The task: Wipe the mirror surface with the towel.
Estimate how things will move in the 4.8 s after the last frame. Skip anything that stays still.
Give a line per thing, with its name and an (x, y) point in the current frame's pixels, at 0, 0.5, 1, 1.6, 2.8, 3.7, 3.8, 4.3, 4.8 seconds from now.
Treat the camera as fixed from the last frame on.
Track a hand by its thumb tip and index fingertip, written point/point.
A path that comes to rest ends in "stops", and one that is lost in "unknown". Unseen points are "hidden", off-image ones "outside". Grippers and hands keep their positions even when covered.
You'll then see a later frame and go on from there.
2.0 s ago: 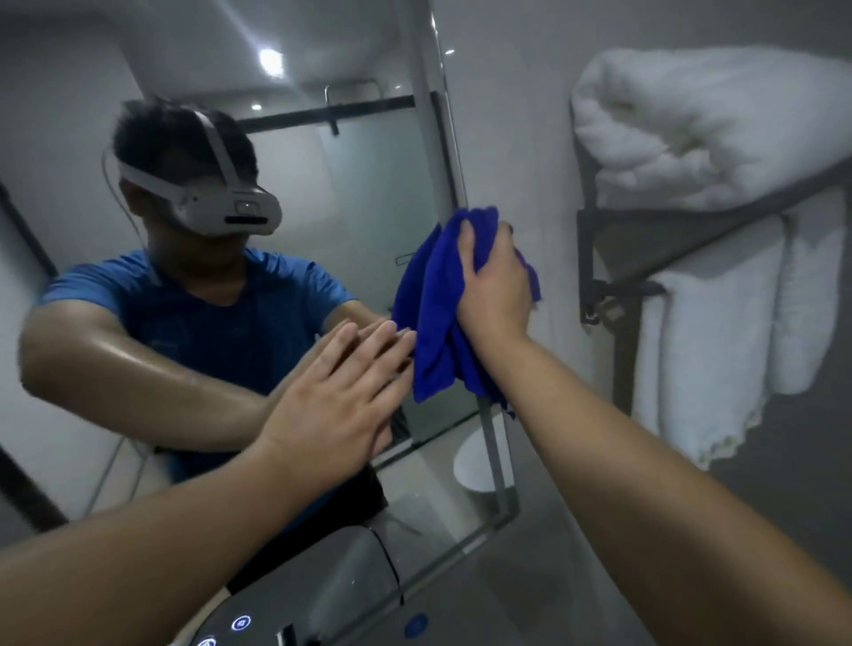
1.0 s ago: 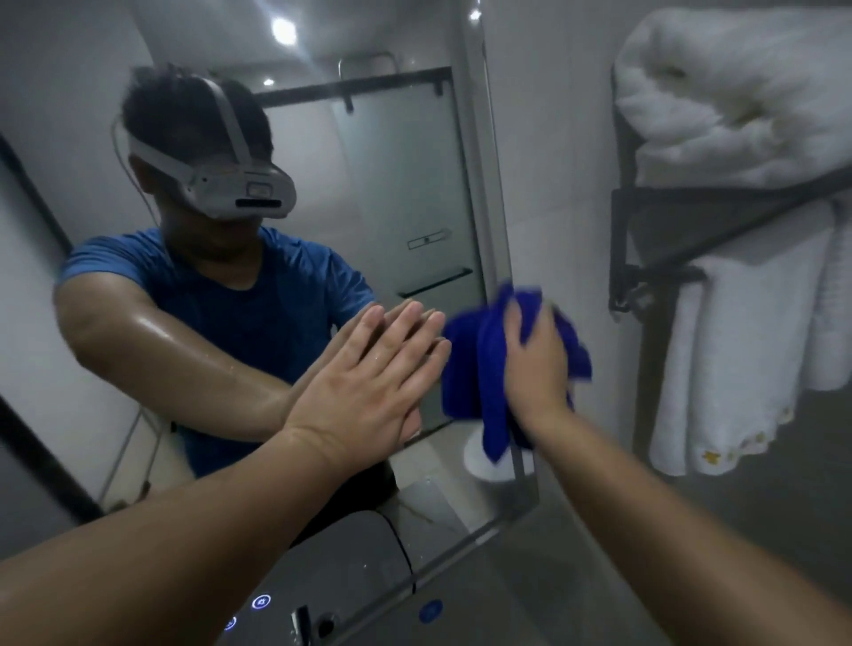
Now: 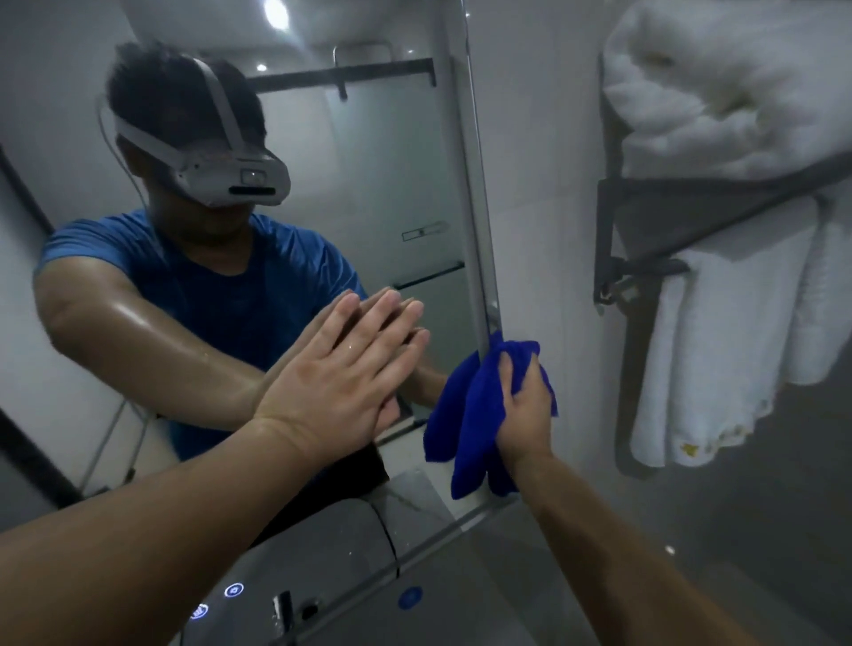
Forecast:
blue towel: (499, 413) (505, 492) outside outside (441, 573) (364, 629) outside (396, 604) outside
left hand: (394, 382)/(414, 317) (392, 393)/(412, 329) outside (447, 598)/(447, 568) (337, 555)/(353, 543) outside outside outside outside
right hand: (502, 356)/(494, 371) (519, 439)/(509, 458) (482, 580)/(515, 599) (470, 605)/(463, 594) (454, 533)/(452, 520) (376, 608)/(377, 573) (317, 642)/(315, 613) (402, 592)/(406, 559) outside

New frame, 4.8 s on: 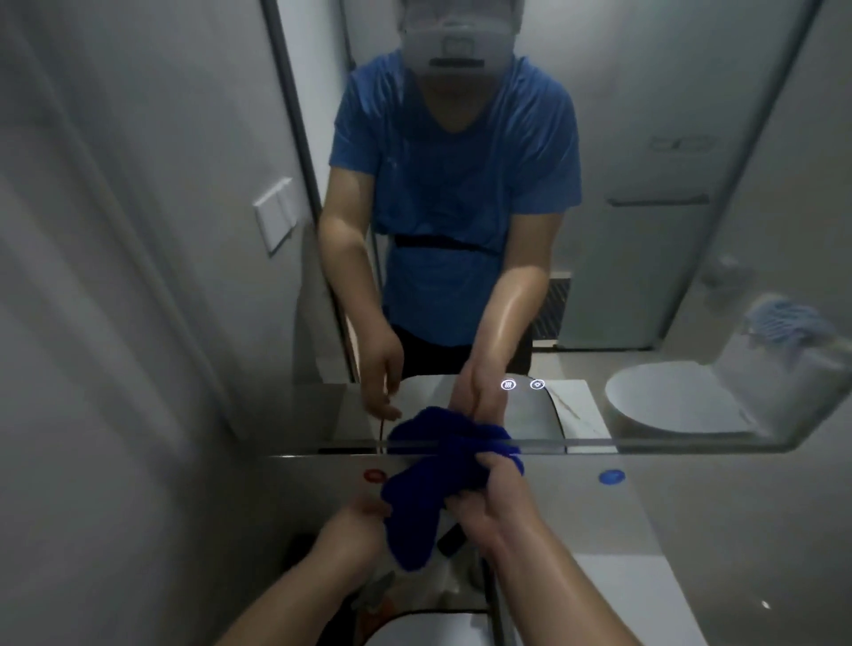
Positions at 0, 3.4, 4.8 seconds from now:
blue towel: (437, 490) (419, 463) (406, 399)
left hand: (385, 518)/(393, 522) (391, 446)/(420, 440) (421, 410)/(420, 389)
right hand: (468, 460)/(464, 450) (446, 436)/(465, 466) (464, 15)/(489, 19)

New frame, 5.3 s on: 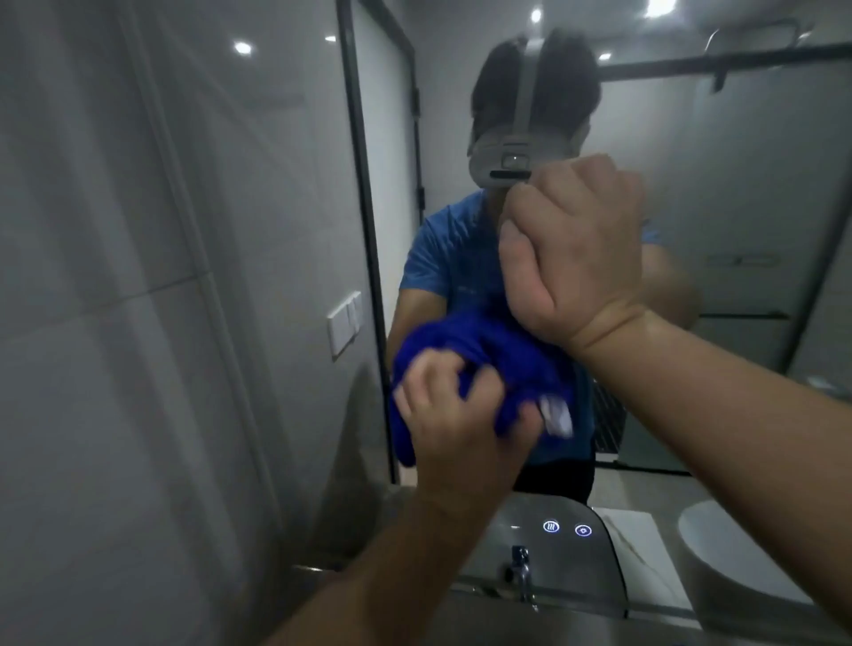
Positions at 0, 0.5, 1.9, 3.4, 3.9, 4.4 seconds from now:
blue towel: (479, 386) (345, 294) (254, 125) (406, 412) (673, 221) (810, 59)
left hand: (525, 407)/(498, 383) (371, 284)/(332, 266) (297, 128)/(245, 76) (448, 465)/(448, 395) (615, 189)/(641, 167) (482, 256)/(482, 161)
right hand: (512, 218)/(528, 228) (507, 231)/(523, 225) (512, 225)/(521, 227) (498, 270)/(509, 274) (668, 234)/(728, 165) (734, 113)/(785, 30)

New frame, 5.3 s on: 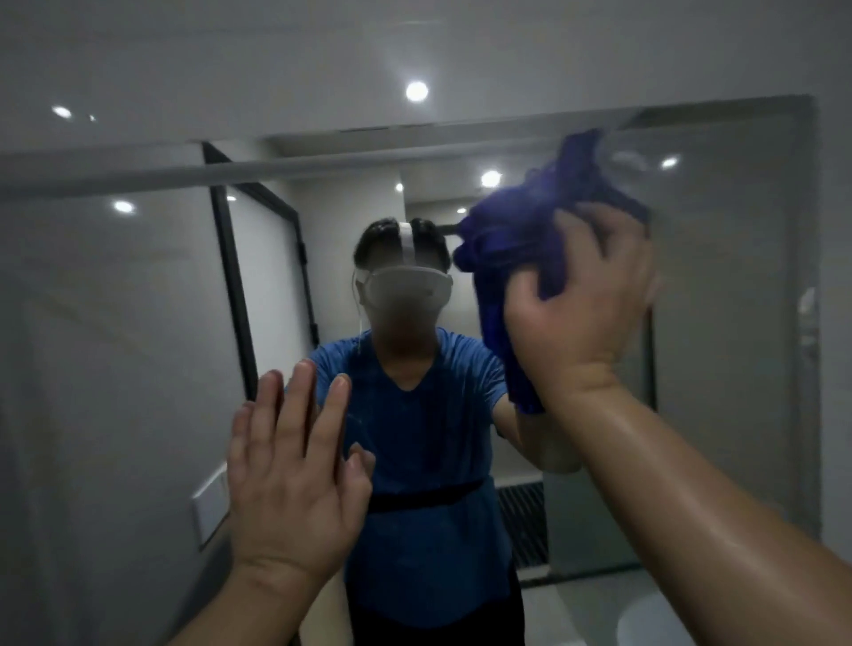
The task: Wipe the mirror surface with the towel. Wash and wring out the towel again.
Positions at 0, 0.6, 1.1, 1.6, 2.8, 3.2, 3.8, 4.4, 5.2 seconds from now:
blue towel: (546, 253) (443, 414) (194, 200) (379, 394) outside outside outside outside outside
left hand: (349, 452)/(328, 383) (294, 485)/(301, 373) (64, 441)/outside (78, 438)/(22, 384) outside outside outside outside outside
right hand: (537, 264)/(553, 224) (456, 462)/(427, 399) (179, 258)/(194, 197) (400, 424)/(358, 363) outside outside outside outside outside

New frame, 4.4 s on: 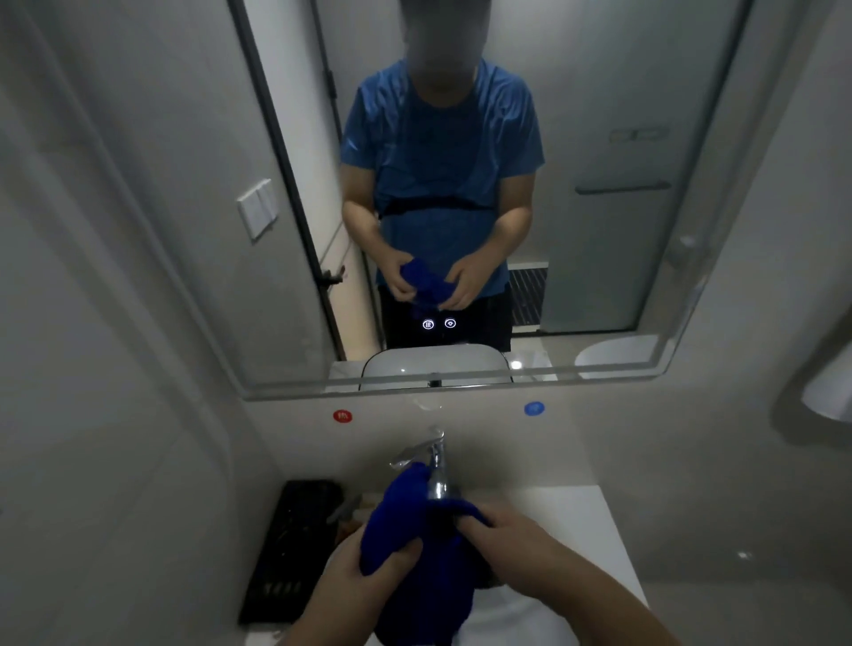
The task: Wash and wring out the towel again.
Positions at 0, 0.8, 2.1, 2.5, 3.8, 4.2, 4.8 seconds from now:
blue towel: (423, 559) (425, 638) (449, 576) (424, 589) (421, 573) (426, 573) (429, 562)
left hand: (424, 550)/(415, 522) (418, 635)/(405, 633) (457, 560)/(457, 556) (418, 576)/(411, 597) (426, 541)/(439, 550) (437, 538)/(442, 548) (437, 531)/(446, 553)
right hand: (456, 516)/(440, 525) (452, 614)/(448, 616) (477, 562)/(481, 583) (424, 567)/(421, 559) unknown

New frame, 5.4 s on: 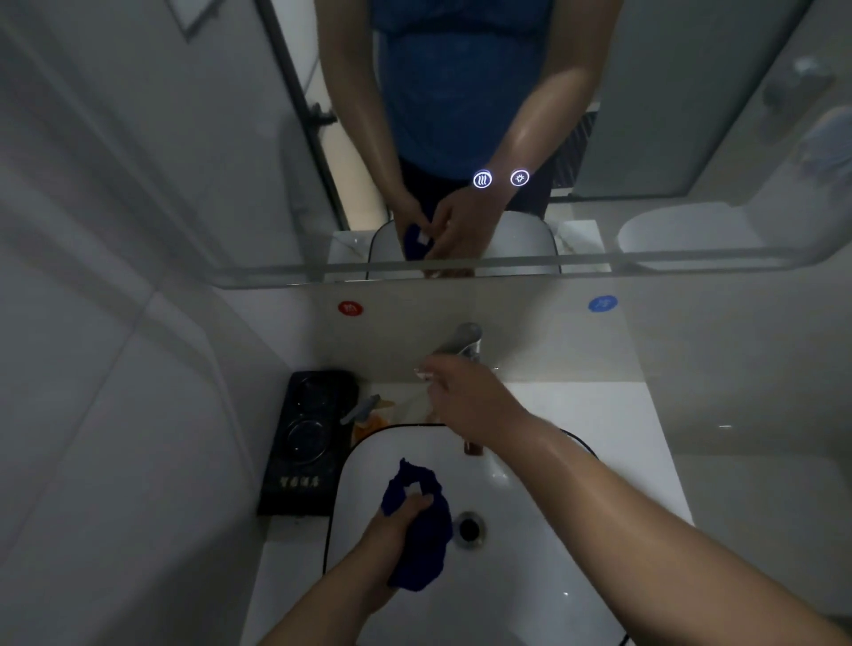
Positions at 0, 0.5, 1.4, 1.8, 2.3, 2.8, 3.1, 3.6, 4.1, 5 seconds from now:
blue towel: (419, 526) (495, 546) (499, 548) (509, 535) (547, 470) (532, 549) (513, 521) (492, 521) (466, 537) (460, 569)
left hand: (433, 501)/(433, 499) (546, 588)/(473, 462) (524, 607)/(484, 501) (541, 606)/(468, 459) (565, 565)/(552, 524) (536, 535)/(538, 544) (547, 512)/(550, 535) (530, 521)/(531, 529) (505, 571)/(501, 567) (484, 594)/(478, 557)
right hand: (434, 383)/(420, 372) (459, 516)/(480, 502) (489, 488)/(504, 521) (504, 480)/(521, 515) (634, 317)/(583, 364) (598, 429)/(563, 447) (498, 621)/(492, 621) (527, 557)/(506, 537) (521, 565)/(517, 480) (492, 555)/(469, 505)

